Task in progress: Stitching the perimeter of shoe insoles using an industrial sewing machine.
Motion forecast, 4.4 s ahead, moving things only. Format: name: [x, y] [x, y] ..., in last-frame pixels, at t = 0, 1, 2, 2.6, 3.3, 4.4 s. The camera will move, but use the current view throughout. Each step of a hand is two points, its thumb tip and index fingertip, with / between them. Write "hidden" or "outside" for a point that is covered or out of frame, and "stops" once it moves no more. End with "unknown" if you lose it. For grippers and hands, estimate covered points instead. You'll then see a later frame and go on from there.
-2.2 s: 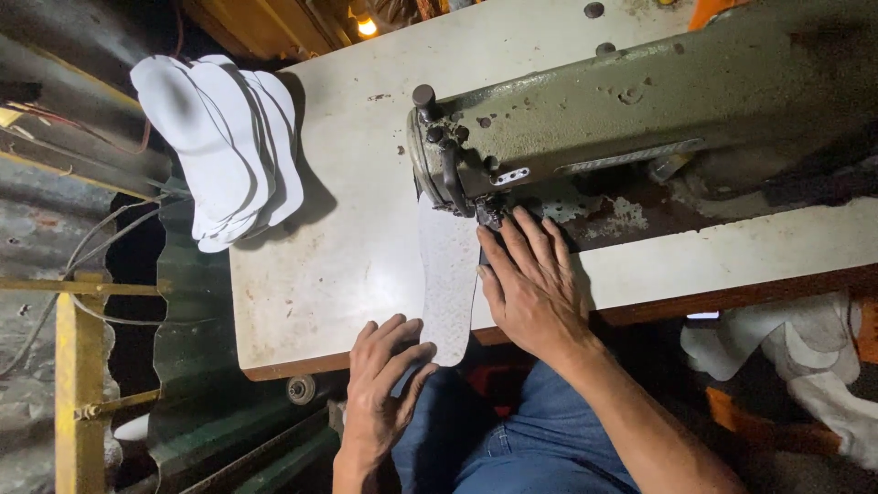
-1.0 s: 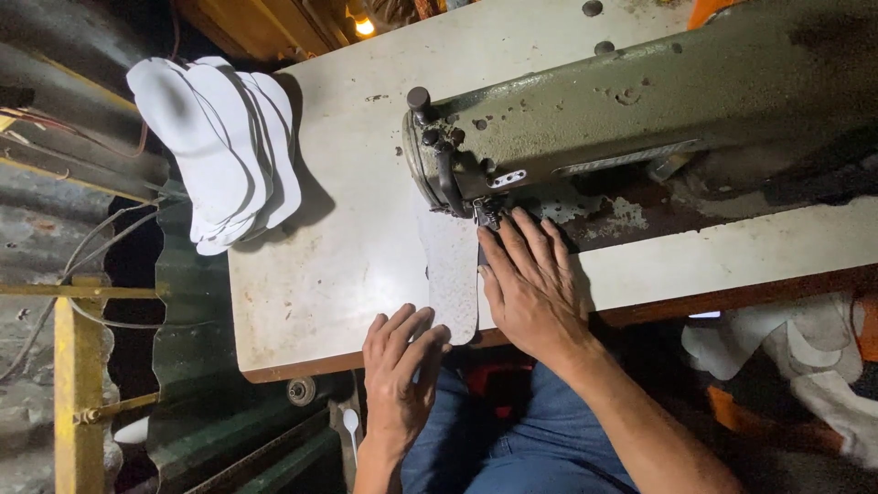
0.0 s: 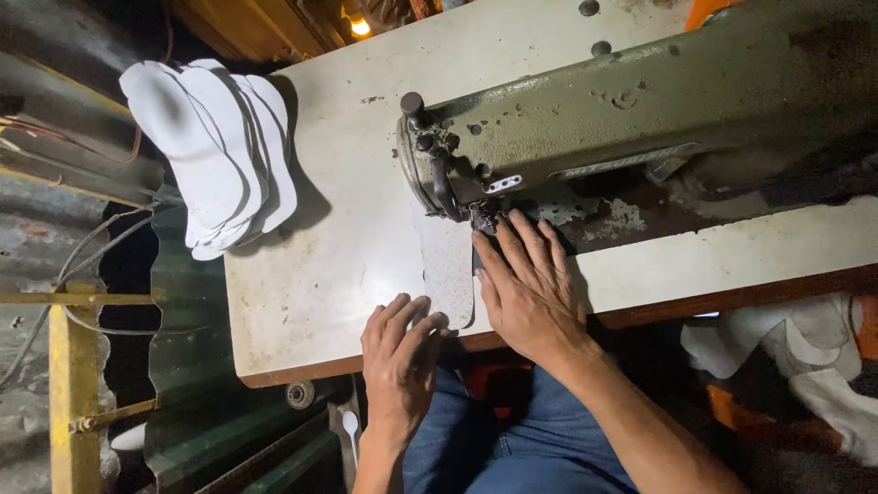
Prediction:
white fabric insole: [444, 235] [442, 227] [431, 215] [424, 203] [419, 196] [416, 173]
left hand: [441, 333]/[441, 318] [446, 315]/[447, 300] [450, 294]/[449, 285] [446, 284]/[447, 278] [440, 278]/[442, 268] [446, 258]/[445, 252]

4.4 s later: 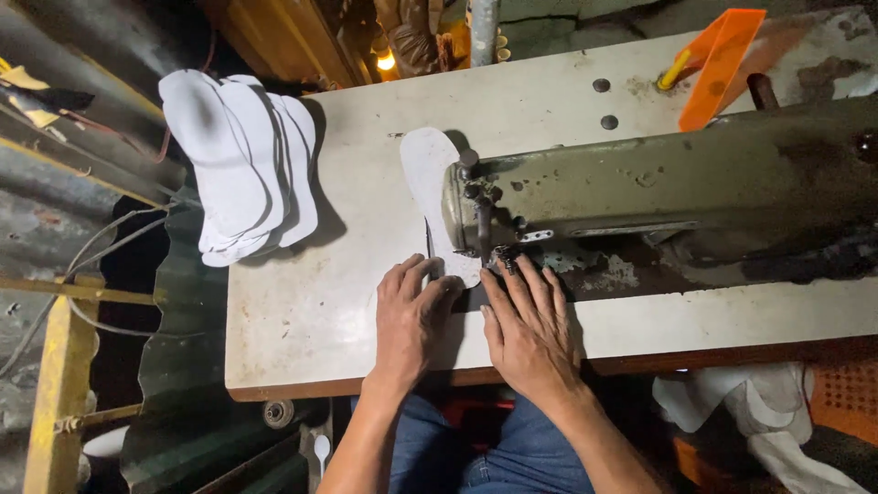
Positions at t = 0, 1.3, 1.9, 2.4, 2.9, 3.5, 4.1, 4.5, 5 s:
white fabric insole: [436, 209] [413, 202] [404, 265] [424, 302] [461, 324] [466, 311] [464, 299] [463, 290] [456, 278]
left hand: [454, 291]/[455, 285] [464, 280]/[443, 219] [444, 297]/[414, 251] [464, 362]/[435, 304] [486, 426]/[469, 370] [479, 400]/[469, 364] [470, 383]/[465, 351] [465, 375]/[462, 341] [463, 365]/[458, 339]

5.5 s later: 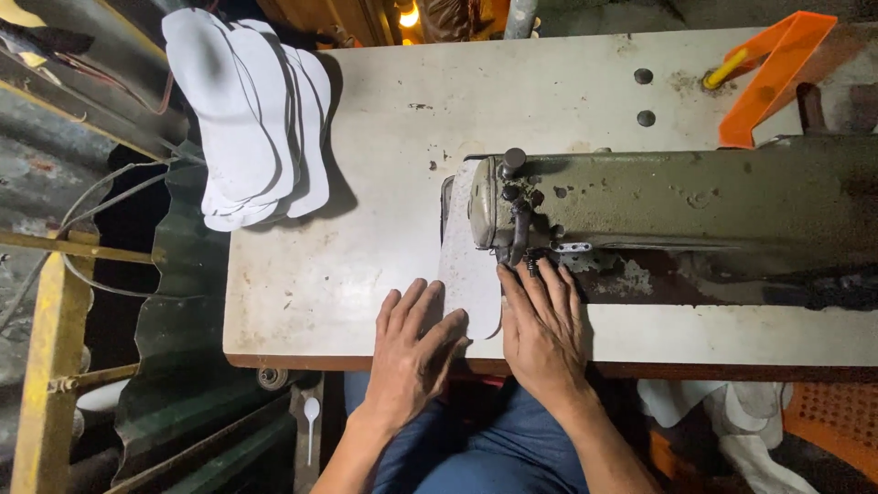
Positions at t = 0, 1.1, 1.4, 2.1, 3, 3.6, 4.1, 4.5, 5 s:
white fabric insole: [468, 254] [462, 233] [458, 224] [458, 210] [461, 197] [460, 191] [455, 186] stops
left hand: [461, 341]/[461, 313] [461, 314]/[462, 293] [467, 307]/[453, 270] [472, 304]/[460, 234] [471, 287]/[461, 219] [471, 281]/[469, 219] [473, 275]/[465, 217] [477, 272]/[463, 218] [480, 269]/[458, 215]

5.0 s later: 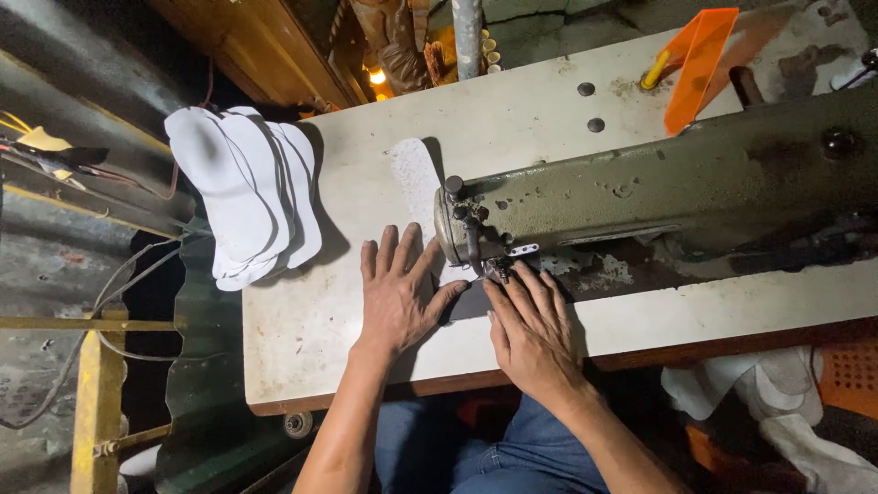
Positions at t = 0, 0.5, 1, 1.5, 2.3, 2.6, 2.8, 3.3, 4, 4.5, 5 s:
white fabric insole: [427, 214] [419, 221] [401, 236] [395, 256] [401, 282] [402, 290] [407, 296] [443, 324] [451, 325] [451, 317] [451, 307]
left hand: [466, 286]/[439, 241] [456, 288]/[426, 242] [456, 287]/[414, 257] [442, 286]/[407, 252] [419, 307]/[398, 275] [423, 310]/[400, 282] [429, 315]/[401, 292] [468, 391]/[440, 345] [481, 424]/[459, 370] [478, 414]/[455, 354] [467, 406]/[450, 354]

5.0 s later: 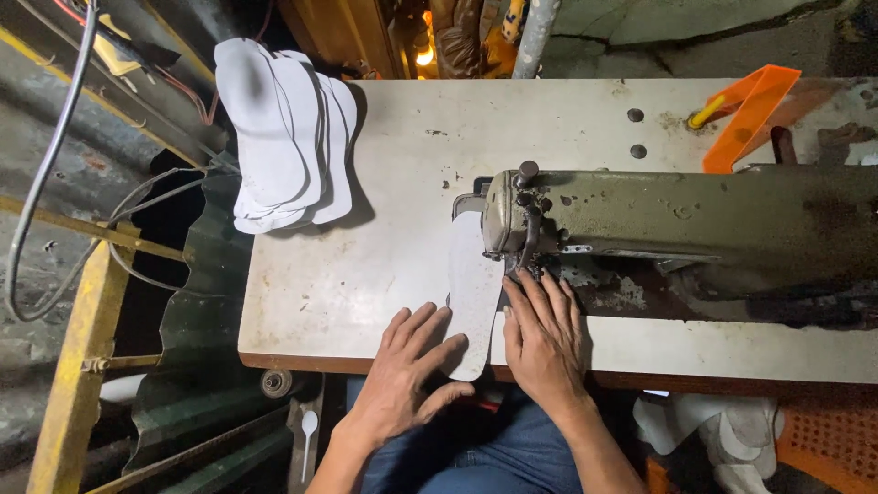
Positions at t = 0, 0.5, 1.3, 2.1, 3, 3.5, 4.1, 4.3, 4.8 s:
white fabric insole: [473, 294] [473, 285] [475, 273] [474, 257] [470, 243] [469, 236] [468, 227] [467, 224] [468, 210]
left hand: [472, 393]/[463, 339] [469, 375]/[459, 334] [473, 358]/[462, 319] [479, 343]/[466, 304] [490, 325]/[471, 283] [492, 315]/[471, 274] [490, 304]/[470, 263] [489, 302]/[470, 261] [490, 293]/[471, 243]

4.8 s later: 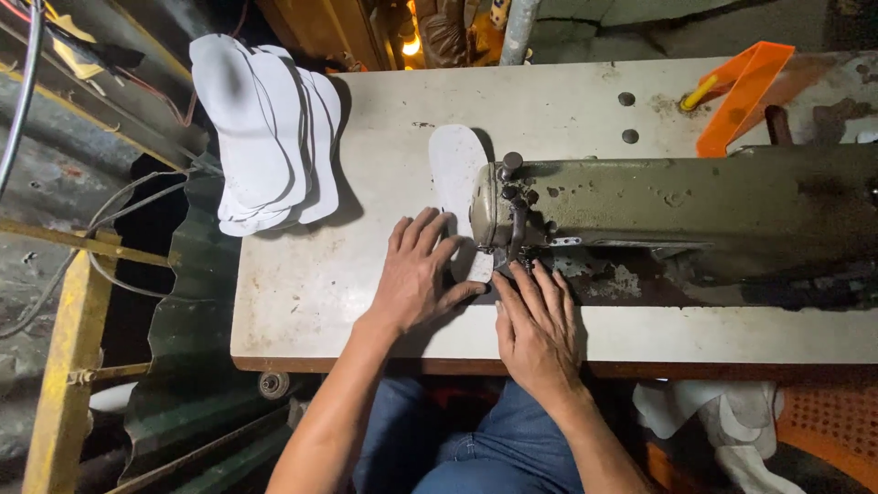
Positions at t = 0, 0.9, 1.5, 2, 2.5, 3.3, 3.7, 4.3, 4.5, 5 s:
white fabric insole: [460, 206] [457, 189] [442, 194] [425, 210] [428, 263] [453, 319] [468, 324] [478, 321] [481, 317] [483, 312]
left hand: [485, 291]/[464, 239] [488, 276]/[477, 215] [486, 276]/[470, 219] [484, 273]/[450, 232] [462, 294]/[441, 265] [454, 379]/[434, 331] [461, 418]/[453, 369] [482, 409]/[467, 370] [486, 409]/[473, 365] [480, 405]/[476, 346]
right hand: [500, 301]/[494, 276] [505, 301]/[498, 276] [511, 303]/[506, 277] [518, 308]/[510, 280] [516, 311]/[512, 277] [498, 313]/[507, 273] [499, 309]/[511, 270] stops

